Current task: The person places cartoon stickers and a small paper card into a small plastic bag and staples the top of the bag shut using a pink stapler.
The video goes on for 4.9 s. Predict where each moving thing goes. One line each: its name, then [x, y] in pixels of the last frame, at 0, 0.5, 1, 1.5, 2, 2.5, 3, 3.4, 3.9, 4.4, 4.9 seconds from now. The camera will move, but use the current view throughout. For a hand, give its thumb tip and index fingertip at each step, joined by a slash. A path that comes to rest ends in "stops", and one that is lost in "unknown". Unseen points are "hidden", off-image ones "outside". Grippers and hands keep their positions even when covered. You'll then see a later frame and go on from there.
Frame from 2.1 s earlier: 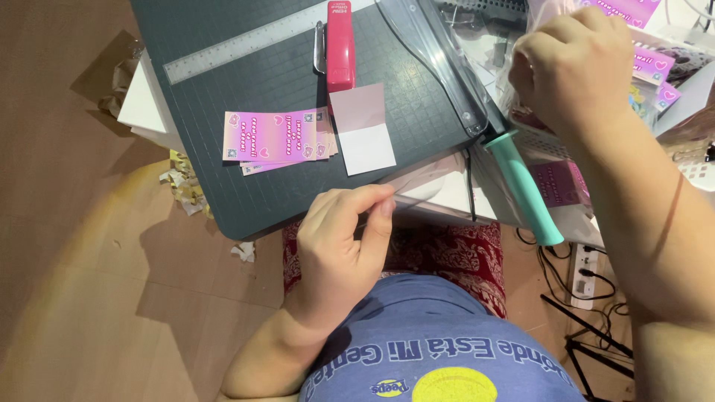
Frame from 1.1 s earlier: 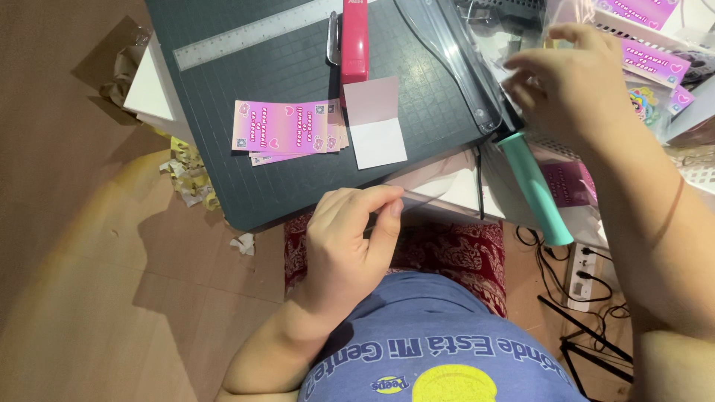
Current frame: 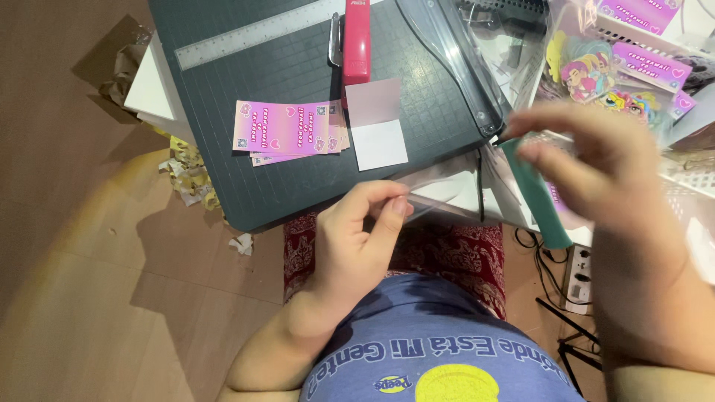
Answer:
pink stapler: [356, 38] [356, 38] [356, 39] [339, 32] [320, 24] stops
folded pink paper card with white back: [377, 124] [377, 124] [377, 124] [377, 124] [379, 117] [390, 101] stops
small clear plastic bag with cartoon sticker: [446, 208] [459, 205] [486, 179] [491, 182] [471, 152] [416, 137] [406, 144] stops
left hand: [400, 202]/[403, 193] [414, 133]/[412, 104] [352, 29]/[355, 33] unknown
right hand: [520, 148]/[515, 127] [472, 205]/[479, 192] [492, 185]/[515, 154] [486, 185]/[509, 167] [483, 162]/[492, 148] [425, 150]/[410, 144] [415, 173]/[416, 150] [422, 177]/[424, 154] stops

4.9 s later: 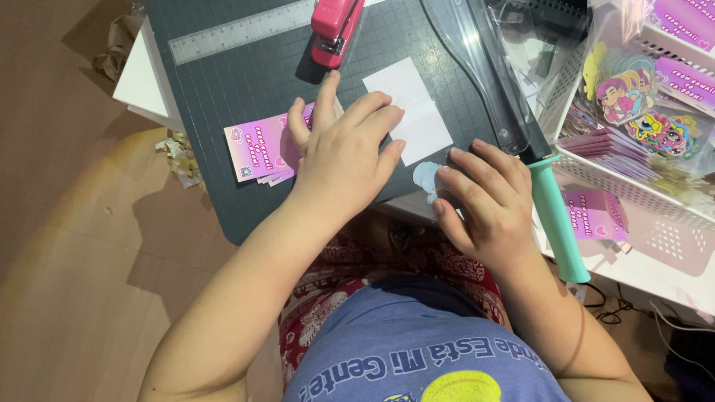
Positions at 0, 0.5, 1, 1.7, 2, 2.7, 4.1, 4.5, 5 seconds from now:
left hand: [399, 144]/[399, 123] [399, 144]/[398, 124] [399, 144]/[398, 123] [397, 143]/[397, 124] [397, 142]/[398, 123] [398, 143]/[396, 115] [399, 146]/[397, 116] [401, 147]/[396, 113] [381, 141]/[386, 125]
right hand: [439, 198]/[442, 174] [441, 195]/[443, 173] [441, 196]/[443, 173] [440, 196]/[441, 173] [439, 196]/[441, 173] [439, 196]/[441, 173] [424, 137]/[408, 104] [436, 123]/[416, 96] [435, 130]/[421, 98]

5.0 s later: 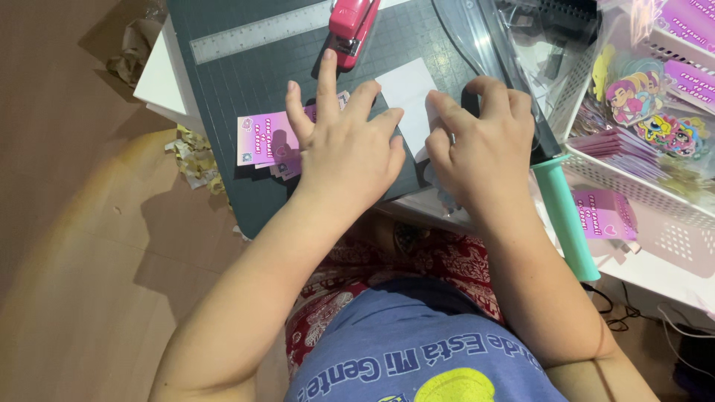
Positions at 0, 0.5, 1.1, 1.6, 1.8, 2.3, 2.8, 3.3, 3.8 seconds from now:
folded pink paper card with white back: [414, 109] [416, 110] [427, 123] [466, 171] [469, 194] [494, 199] [479, 226] [463, 217] [471, 223]
small clear plastic bag with cartoon sticker: [432, 173] [436, 180] [439, 188] [452, 229] [451, 254] [455, 276] [455, 285] [451, 268] [472, 278]
left hand: [393, 140]/[398, 125] [400, 138]/[412, 111] [416, 128]/[402, 106] [455, 182]/[445, 150] [461, 196]/[455, 182] [465, 234]/[468, 219] [452, 234]/[468, 221] [451, 220]/[454, 204] [448, 243]/[459, 204]
right hand: [446, 129]/[433, 99] [446, 129]/[433, 99] [445, 136]/[446, 102] [473, 178]/[503, 138] [476, 195]/[478, 187] [506, 207]/[516, 185] [499, 229]/[502, 212] [487, 250]/[513, 172] [501, 243]/[492, 187]

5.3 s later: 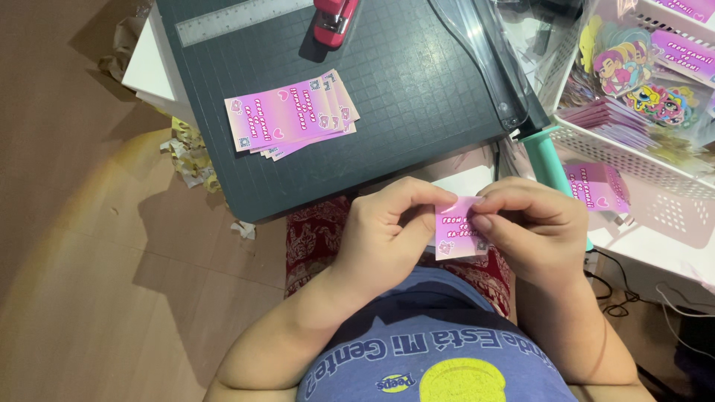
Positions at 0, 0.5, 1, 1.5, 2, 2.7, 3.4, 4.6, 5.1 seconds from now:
pink stapler: [334, 13] [334, 13] [334, 13] [334, 13] [334, 13] [368, 22] [524, 102] [485, 171] [483, 174]
folded pink paper card with white back: [460, 228] [452, 223] [461, 208] [460, 191] [433, 191] [379, 180] [429, 183] [443, 194] [442, 198]
small clear plastic bag with cartoon sticker: [456, 264] [446, 256] [442, 253] [441, 246] [415, 244] [365, 237] [410, 238] [425, 255] [424, 256]
left hand: [437, 209]/[452, 202] [444, 196]/[446, 194] [460, 214]/[458, 207] [444, 209]/[442, 216] [415, 209]/[417, 212] [357, 200]/[362, 213] [404, 203]/[407, 209] [424, 212]/[425, 228] [425, 216]/[428, 230]
right hand: [475, 218]/[481, 208] [467, 215]/[468, 202] [481, 180]/[472, 199] [459, 206]/[460, 217] [428, 169]/[426, 182] outside/[381, 2] [486, 124]/[590, 18] [491, 134]/[501, 105] [488, 139]/[502, 107]

